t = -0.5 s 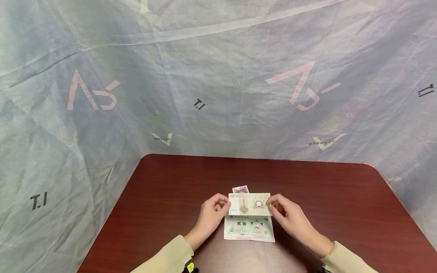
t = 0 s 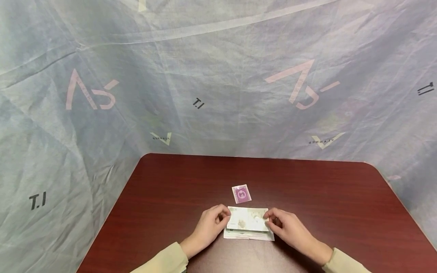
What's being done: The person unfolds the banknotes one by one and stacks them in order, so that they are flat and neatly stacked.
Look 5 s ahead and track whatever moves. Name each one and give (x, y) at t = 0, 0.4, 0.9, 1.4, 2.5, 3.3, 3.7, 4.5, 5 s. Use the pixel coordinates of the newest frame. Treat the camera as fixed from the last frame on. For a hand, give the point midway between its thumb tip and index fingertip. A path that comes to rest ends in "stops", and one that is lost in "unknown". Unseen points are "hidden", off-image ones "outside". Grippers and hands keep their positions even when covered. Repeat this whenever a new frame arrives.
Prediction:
beige banknote: (248, 218) (249, 223) (249, 224) stops
purple banknote: (241, 193) (241, 193) (241, 193) (241, 193) (243, 194) (249, 192) (255, 184) (252, 191) (250, 193)
left hand: (230, 218) (231, 221) (230, 223) (232, 225) (232, 226) (231, 226) (231, 225) (230, 210) (237, 197)
right hand: (266, 221) (266, 225) (265, 226) (260, 222) (247, 191) (257, 191) (264, 184) (262, 192) (260, 192)

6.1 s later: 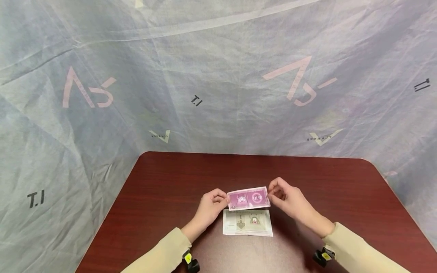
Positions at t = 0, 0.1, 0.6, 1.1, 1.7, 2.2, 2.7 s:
purple banknote: (249, 199) (248, 201) (247, 206) (245, 209) (245, 214) (246, 219) (246, 220)
left hand: (230, 201) (230, 204) (229, 208) (227, 205) (229, 212) (229, 218) (230, 219)
right hand: (270, 195) (268, 199) (265, 206) (263, 210) (263, 215) (262, 220) (262, 222)

